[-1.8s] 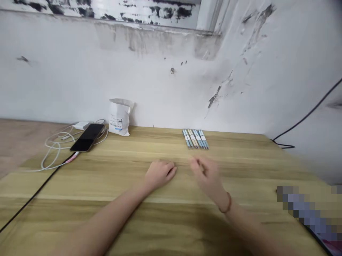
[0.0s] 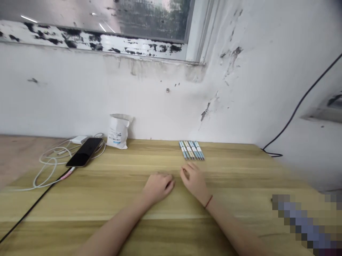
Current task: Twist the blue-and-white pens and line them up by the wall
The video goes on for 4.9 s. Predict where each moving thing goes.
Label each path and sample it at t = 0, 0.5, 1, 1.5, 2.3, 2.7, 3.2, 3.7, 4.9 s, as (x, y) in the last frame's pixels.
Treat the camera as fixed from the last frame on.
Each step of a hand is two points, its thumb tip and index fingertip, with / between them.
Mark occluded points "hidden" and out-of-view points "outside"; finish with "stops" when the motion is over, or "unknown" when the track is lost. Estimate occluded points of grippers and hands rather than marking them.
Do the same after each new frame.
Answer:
bunch of pastel pens: (191, 150) (188, 147) (186, 150) (179, 170) (159, 191) (158, 191) (162, 191) (160, 190) (147, 170)
left hand: (174, 181)/(170, 186) (174, 182)/(169, 186) (174, 182)/(169, 186) (171, 171)/(169, 166) (158, 176)/(155, 168) (156, 179)/(157, 167) (164, 186)/(166, 173) (163, 184)/(162, 168) (155, 182)/(160, 171)
right hand: (183, 169)/(182, 172) (183, 152)/(192, 148) (189, 157)/(189, 151) (177, 173)/(175, 168) (161, 182)/(158, 177) (165, 187)/(161, 172) (166, 192)/(170, 173) (165, 196)/(167, 175) (178, 193)/(174, 188)

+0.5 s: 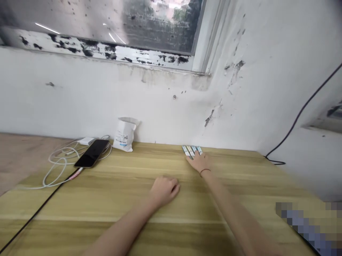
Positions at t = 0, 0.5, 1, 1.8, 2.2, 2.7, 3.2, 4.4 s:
bunch of pastel pens: (192, 151) (190, 154) (185, 174) (166, 194) (165, 194) (169, 194) (167, 193) (153, 172)
left hand: (179, 185)/(174, 189) (179, 185)/(174, 189) (177, 174)/(174, 169) (164, 178)/(161, 171) (161, 182)/(163, 171) (170, 189)/(172, 176) (169, 187)/(168, 172) (161, 184)/(165, 174)
right hand: (187, 157)/(196, 153) (193, 162)/(193, 155) (182, 177)/(180, 172) (167, 185)/(164, 179) (171, 190)/(167, 175) (172, 195)/(175, 177) (172, 199)/(172, 179) (184, 197)/(179, 192)

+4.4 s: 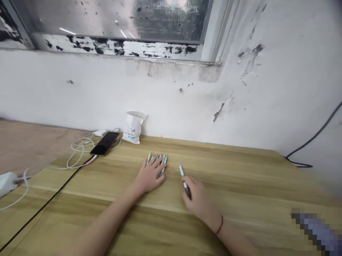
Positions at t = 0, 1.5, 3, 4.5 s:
blue-and-white pen: (184, 180) (183, 170) (182, 173) (176, 173)
left hand: (164, 175)/(169, 166) (178, 172)/(178, 171) (180, 176)/(182, 172) (175, 178)/(189, 174)
right hand: (186, 189)/(181, 184) (197, 174)/(193, 170) (193, 176)/(191, 177) (194, 176)/(191, 175)

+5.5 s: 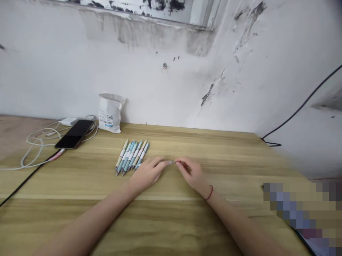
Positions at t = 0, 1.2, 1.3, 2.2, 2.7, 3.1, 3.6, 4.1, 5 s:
blue-and-white pen: (159, 164) (163, 160) (163, 160) (166, 165) (166, 166) stops
right hand: (178, 165)/(175, 164) (181, 160)/(179, 158) (181, 161)/(180, 158) (177, 165)/(174, 163) (176, 165)/(174, 163) (175, 166)/(174, 163) (176, 166)/(174, 166) stops

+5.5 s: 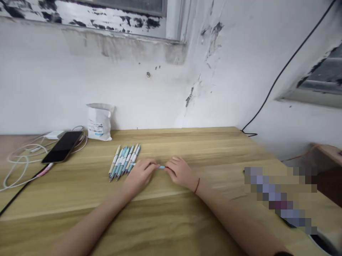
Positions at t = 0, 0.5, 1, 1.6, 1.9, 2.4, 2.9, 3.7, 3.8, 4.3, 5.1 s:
blue-and-white pen: (161, 167) (178, 142) (173, 137) stops
blue-and-white pen: hidden hidden hidden hidden hidden hidden (141, 154) (150, 158) (152, 159) (158, 162) (158, 160)
left hand: (154, 169)/(160, 167) (154, 168)/(159, 166) (155, 168)/(159, 168) (154, 168)/(159, 166) (142, 158)/(143, 153) (140, 158)/(139, 154) (139, 158)/(138, 155) (148, 157)/(150, 161) (150, 158)/(152, 162) (150, 165)/(152, 163) (148, 164)/(150, 161)
right hand: (165, 170)/(166, 172) (180, 149)/(182, 154) (175, 144)/(178, 148) (174, 145)/(178, 150) (174, 145)/(178, 149) (173, 144)/(176, 149) (167, 164)/(171, 169) (160, 172)/(162, 170) (159, 171)/(159, 170) (169, 161)/(166, 159) (176, 158)/(171, 160)

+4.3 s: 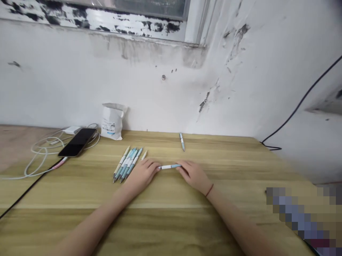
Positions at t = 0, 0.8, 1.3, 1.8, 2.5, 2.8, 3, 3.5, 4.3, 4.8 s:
left hand: (158, 170)/(160, 167) (157, 168)/(159, 166) (158, 166)/(160, 164) (158, 167)/(161, 165) (161, 171)/(163, 173) (163, 174)/(167, 167) (164, 175)/(168, 170) (164, 174)/(169, 169) (165, 175)/(167, 172) (165, 174)/(168, 169)
right hand: (179, 168)/(175, 165) (187, 165)/(181, 167) (182, 167)/(178, 168) (182, 166)/(177, 165) (186, 167)/(182, 168) (179, 170)/(175, 169) (175, 175)/(172, 170) (175, 174)/(174, 171) (175, 174)/(175, 177) (176, 173)/(174, 175)

